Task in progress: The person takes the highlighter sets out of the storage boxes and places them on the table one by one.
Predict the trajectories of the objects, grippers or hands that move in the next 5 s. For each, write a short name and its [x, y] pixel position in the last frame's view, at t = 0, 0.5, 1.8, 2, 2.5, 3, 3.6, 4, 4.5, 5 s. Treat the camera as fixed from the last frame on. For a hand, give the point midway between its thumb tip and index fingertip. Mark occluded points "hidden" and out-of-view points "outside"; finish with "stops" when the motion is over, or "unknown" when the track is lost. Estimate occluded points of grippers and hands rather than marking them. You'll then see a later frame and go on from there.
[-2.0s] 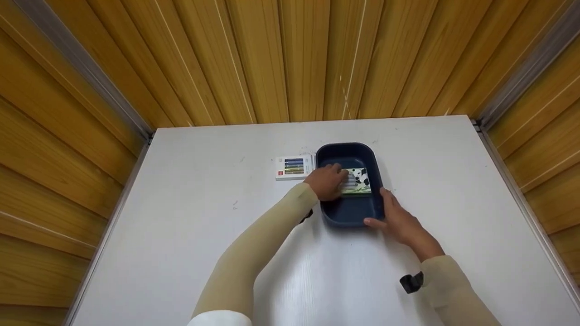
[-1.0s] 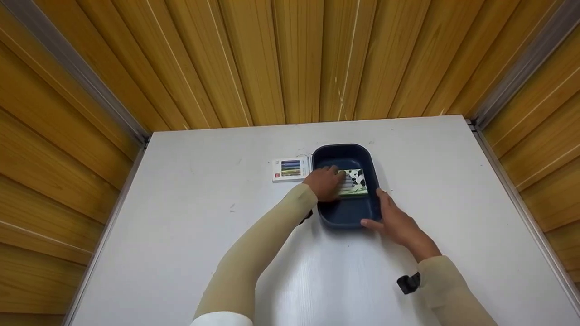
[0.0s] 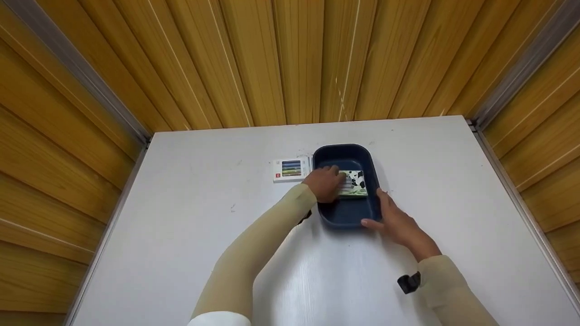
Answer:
green panda-print highlighter pack: [343, 184] [343, 182] [341, 177] [340, 177] [340, 175] [337, 174] [334, 174] [331, 174] [329, 172] [327, 172]
left hand: [346, 186] [346, 185] [344, 185] [344, 185] [342, 186] [340, 184] [340, 182] [335, 181] [329, 179] [327, 179]

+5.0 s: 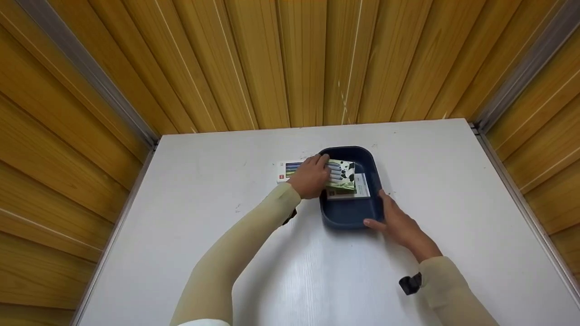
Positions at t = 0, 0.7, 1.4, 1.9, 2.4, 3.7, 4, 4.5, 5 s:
green panda-print highlighter pack: [330, 173] [328, 172] [325, 171] [321, 170] [318, 171] [313, 172] [312, 171] [311, 172] [308, 173]
left hand: [329, 180] [333, 178] [332, 181] [328, 182] [325, 182] [318, 178] stops

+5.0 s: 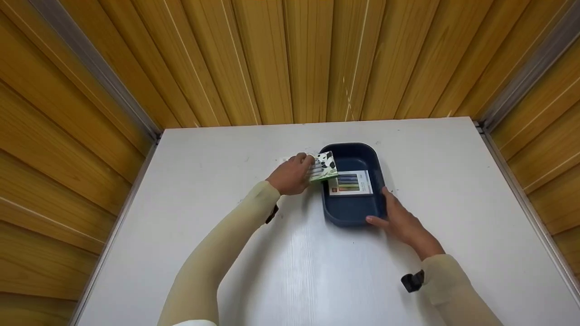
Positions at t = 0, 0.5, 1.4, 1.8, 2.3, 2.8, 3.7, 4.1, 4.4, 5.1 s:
green panda-print highlighter pack: [311, 169] [307, 170] [303, 172] [301, 173] [299, 176] [295, 179] [295, 184] [296, 187] stops
left hand: [317, 176] [313, 175] [308, 176] [307, 177] [304, 180] [300, 181] [301, 189] [302, 192] stops

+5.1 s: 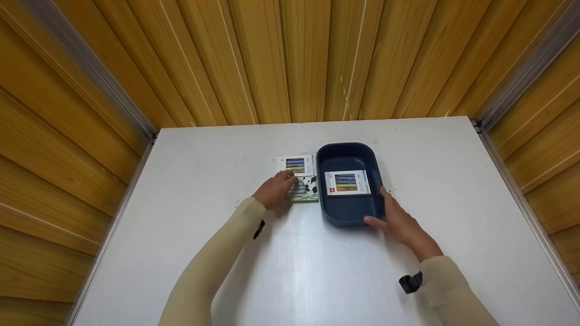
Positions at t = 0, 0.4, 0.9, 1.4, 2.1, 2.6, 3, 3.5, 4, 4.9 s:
left hand: [299, 195] [301, 195] [303, 192] [303, 194] [302, 193] [301, 191] [308, 182] [319, 174] [335, 178] [345, 182]

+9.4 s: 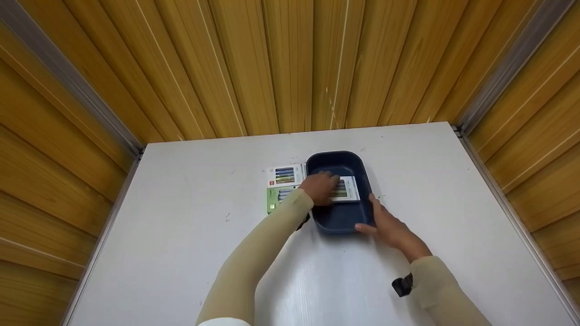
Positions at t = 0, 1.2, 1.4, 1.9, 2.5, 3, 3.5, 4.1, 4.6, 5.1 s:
white highlighter pack: [336, 189] [335, 187] [335, 187] [335, 187] [334, 185] [333, 185] [330, 183] [327, 183] stops
left hand: [339, 193] [337, 193] [337, 192] [337, 192] [336, 191] [335, 190] [332, 190] [330, 190] stops

